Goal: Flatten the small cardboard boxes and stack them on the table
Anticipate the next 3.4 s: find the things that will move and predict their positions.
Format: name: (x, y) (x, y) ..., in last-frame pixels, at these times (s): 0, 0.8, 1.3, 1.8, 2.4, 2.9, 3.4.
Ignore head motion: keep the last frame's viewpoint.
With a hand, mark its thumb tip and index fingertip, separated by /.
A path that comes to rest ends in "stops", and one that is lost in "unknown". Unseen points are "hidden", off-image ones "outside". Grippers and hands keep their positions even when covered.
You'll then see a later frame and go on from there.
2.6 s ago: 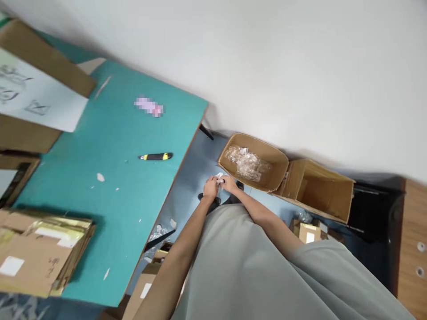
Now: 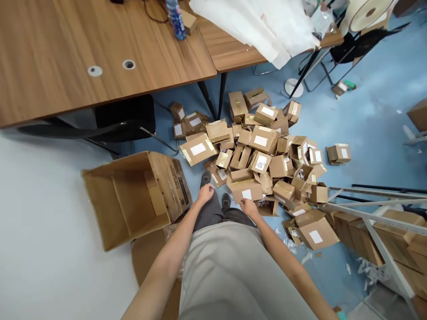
small taped cardboard box with white label: (218, 132) (218, 132) (218, 132) (249, 186) outside outside outside
right hand: (242, 203)/(240, 202) (223, 140)/(226, 139) (224, 137)/(230, 135) (251, 204)/(251, 203) outside outside outside

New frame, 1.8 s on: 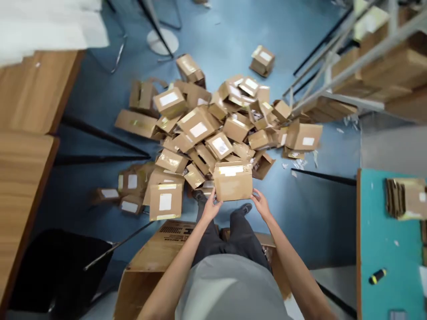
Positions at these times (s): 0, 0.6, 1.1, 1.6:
small taped cardboard box with white label: (233, 181) (361, 232) (395, 242) (404, 243)
left hand: (223, 200)/(217, 186) (341, 219)/(344, 212) (394, 229)/(393, 230) (390, 226)/(394, 225)
right hand: (250, 194)/(250, 188) (361, 257)/(352, 249) (395, 259)/(384, 256) (398, 259)/(392, 259)

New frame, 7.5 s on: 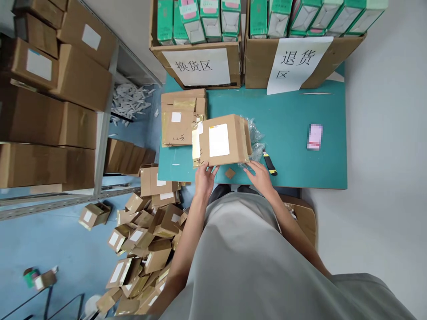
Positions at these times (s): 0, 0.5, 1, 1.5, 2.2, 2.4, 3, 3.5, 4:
small taped cardboard box with white label: (222, 140) (226, 141) (228, 153) (225, 147) (174, 119) (180, 123) (177, 119) stops
large crumpled clear plastic wrap: (254, 135) (254, 135) (254, 135) (254, 135) (254, 135) (254, 135) (254, 135) (241, 132) (244, 146)
small clear plastic bag: (258, 153) (258, 153) (258, 153) (258, 153) (258, 153) (258, 153) (258, 153) (258, 153) (240, 168)
small brown cardboard scrap: (230, 173) (230, 173) (230, 173) hidden hidden hidden (226, 173) (238, 161) hidden
left hand: (208, 161)/(206, 161) (210, 157)/(210, 155) (210, 156)/(209, 152) (205, 154)/(202, 145) (154, 134)/(149, 132) (162, 138)/(156, 140) (213, 159)/(212, 155) (241, 147)/(236, 132) (250, 157)/(246, 156)
right hand: (245, 169)/(242, 165) (251, 168)/(244, 164) (242, 167)/(245, 162) (242, 156)/(248, 151) (189, 119)/(194, 114) (197, 136)/(200, 129) (226, 176)/(230, 169) (240, 160)/(240, 160) (246, 161)/(244, 159)

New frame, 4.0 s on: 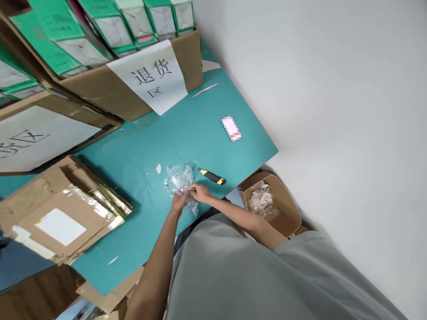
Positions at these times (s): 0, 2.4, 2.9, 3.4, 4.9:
large crumpled clear plastic wrap: (179, 180) (308, 234) (308, 226) hidden hidden
small clear plastic bag: (191, 204) (290, 223) hidden hidden hidden
left hand: (192, 188)/(188, 188) (290, 221)/(290, 216) unknown
right hand: (192, 192)/(189, 192) (277, 283)/(274, 283) (258, 308)/(255, 306) outside unknown

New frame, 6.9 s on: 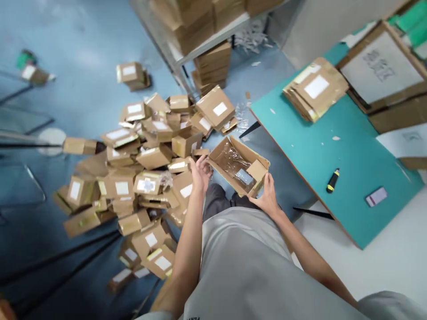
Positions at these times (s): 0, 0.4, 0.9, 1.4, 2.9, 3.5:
small open cardboard box with yellow tape: (238, 166) (294, 146) (322, 132) (317, 137) (345, 137) (322, 136)
clear plastic packaging: (237, 166) (296, 145) (327, 128) (325, 138) hidden (341, 209)
left hand: (191, 159)/(207, 156) (284, 130)/(284, 117) (303, 122)/(309, 115) (314, 118)/(314, 114) (350, 150)/(342, 148) (320, 118)/(321, 114)
right hand: (248, 195)/(266, 173) (281, 175)/(313, 168) (326, 159)/(340, 154) (314, 129)/(311, 129) unknown

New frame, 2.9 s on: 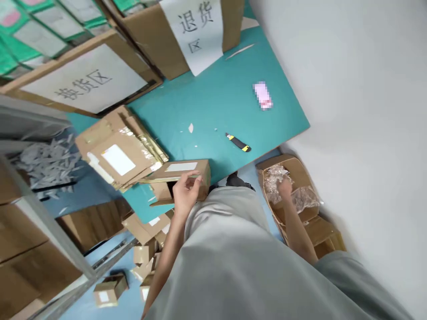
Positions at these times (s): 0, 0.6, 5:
small open cardboard box with yellow tape: (181, 180) (183, 173) (209, 121)
left hand: (199, 177)/(197, 172) (159, 179)/(154, 169) (191, 153)/(191, 154)

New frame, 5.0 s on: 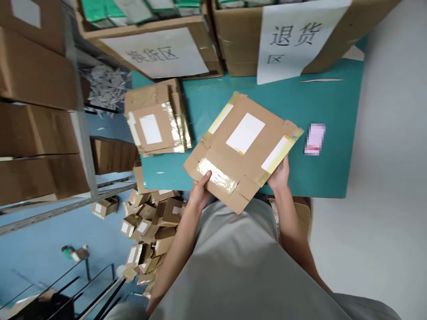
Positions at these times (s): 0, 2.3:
small open cardboard box with yellow tape: (243, 151) (173, 119)
left hand: (209, 170)/(209, 165) (243, 185)/(240, 186)
right hand: (274, 151)/(261, 144) (292, 216)/(289, 215)

